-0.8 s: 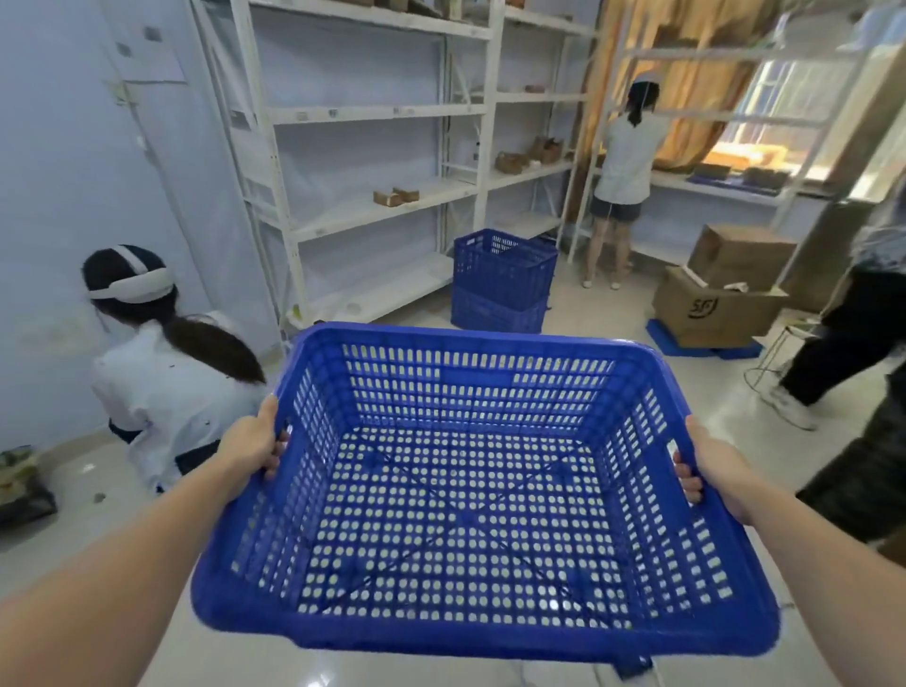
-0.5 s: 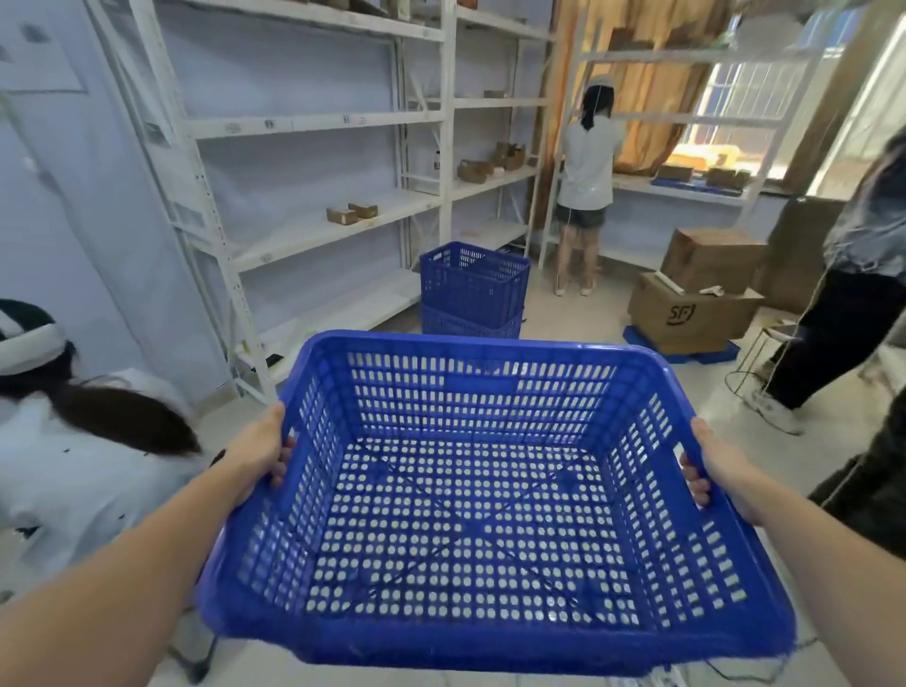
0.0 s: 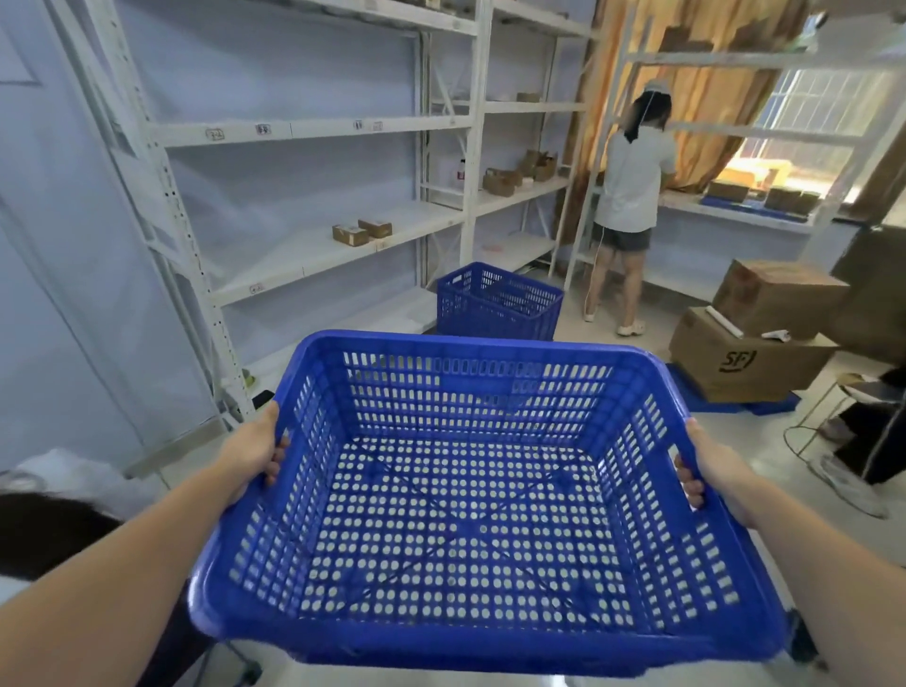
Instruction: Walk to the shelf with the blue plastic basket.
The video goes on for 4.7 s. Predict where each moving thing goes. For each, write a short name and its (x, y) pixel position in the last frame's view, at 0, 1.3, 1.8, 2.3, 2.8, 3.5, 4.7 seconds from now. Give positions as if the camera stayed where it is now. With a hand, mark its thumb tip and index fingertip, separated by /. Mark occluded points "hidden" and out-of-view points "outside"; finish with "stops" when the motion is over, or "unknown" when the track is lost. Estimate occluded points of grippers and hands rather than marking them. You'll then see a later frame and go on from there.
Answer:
blue plastic basket: (481, 503) (448, 264) (462, 235) (479, 232) (481, 237) (495, 235) (495, 234)
left hand: (276, 402)/(284, 444) (381, 227)/(383, 244) (417, 202)/(417, 217) (441, 203)/(439, 215) (447, 211)/(444, 222) (460, 210)/(458, 220) (460, 208)/(457, 220)
right hand: (686, 417)/(684, 468) (541, 246)/(534, 264) (541, 226)/(532, 239) (550, 229)/(542, 241) (547, 238)/(538, 248) (560, 234)/(551, 246) (558, 235)/(550, 247)

